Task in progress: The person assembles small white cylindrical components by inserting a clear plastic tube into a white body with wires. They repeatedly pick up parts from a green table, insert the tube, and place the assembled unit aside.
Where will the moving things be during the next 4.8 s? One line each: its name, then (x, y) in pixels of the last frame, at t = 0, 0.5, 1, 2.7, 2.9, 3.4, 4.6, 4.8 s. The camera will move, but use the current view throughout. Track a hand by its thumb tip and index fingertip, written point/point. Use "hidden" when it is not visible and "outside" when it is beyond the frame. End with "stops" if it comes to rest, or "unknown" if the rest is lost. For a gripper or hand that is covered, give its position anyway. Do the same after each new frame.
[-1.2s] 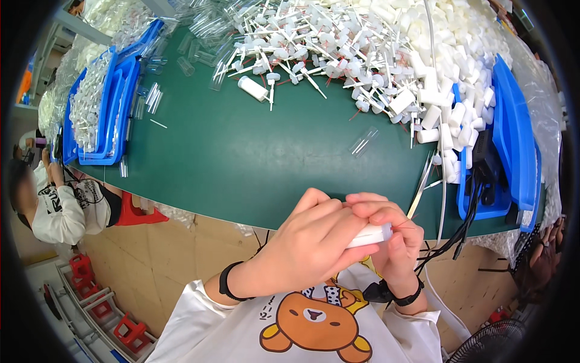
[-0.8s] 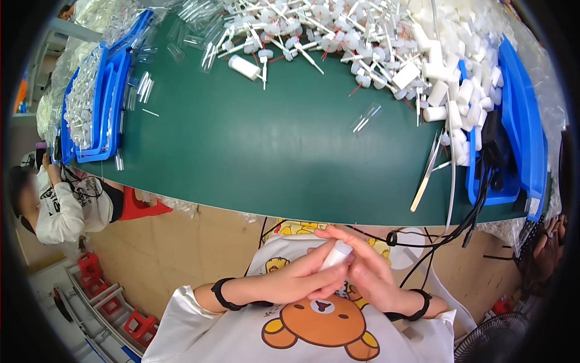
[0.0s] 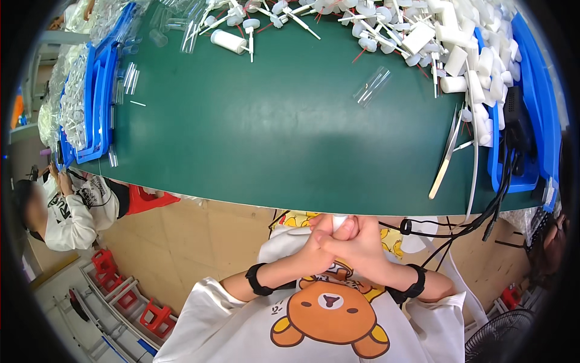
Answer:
white cylindrical component with translucent cap: (339, 223) (331, 231) (340, 225) (331, 217) (328, 216) (312, 244) (339, 280) (341, 282)
left hand: (351, 220)/(348, 231) (328, 219)/(340, 240) (352, 224)/(344, 240) (345, 213)/(348, 232) (341, 214)/(342, 235) (312, 242)/(324, 250) (342, 302)/(342, 305) (345, 305)/(343, 308)
right hand: (321, 236)/(322, 218) (317, 255)/(322, 217) (319, 258)/(329, 231) (327, 242)/(346, 237) (324, 240)/(329, 226) (309, 270)/(312, 236) (360, 275)/(349, 254) (365, 278)/(356, 257)

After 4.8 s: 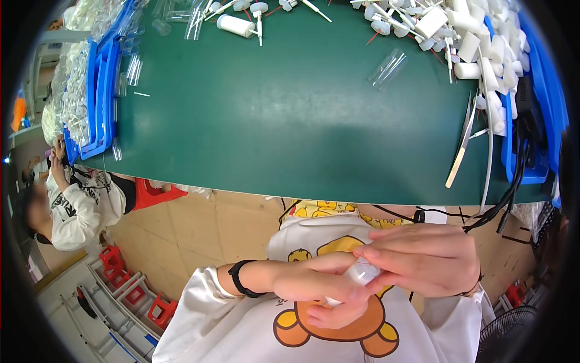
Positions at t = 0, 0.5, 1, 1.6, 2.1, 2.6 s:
white cylindrical component with translucent cap: (356, 277) (369, 295) (365, 278) (363, 291) hidden hidden
left hand: (361, 301)/(358, 304) (370, 310)/(364, 314) (374, 296)/(329, 310) (363, 317)/(366, 306) (282, 193)/(279, 181) (323, 225)/(329, 196)
right hand: (381, 272)/(373, 250) (385, 276)/(376, 259) (379, 277)/(359, 250) (377, 264)/(358, 260) (372, 257)/(365, 253) (426, 145)/(417, 111)

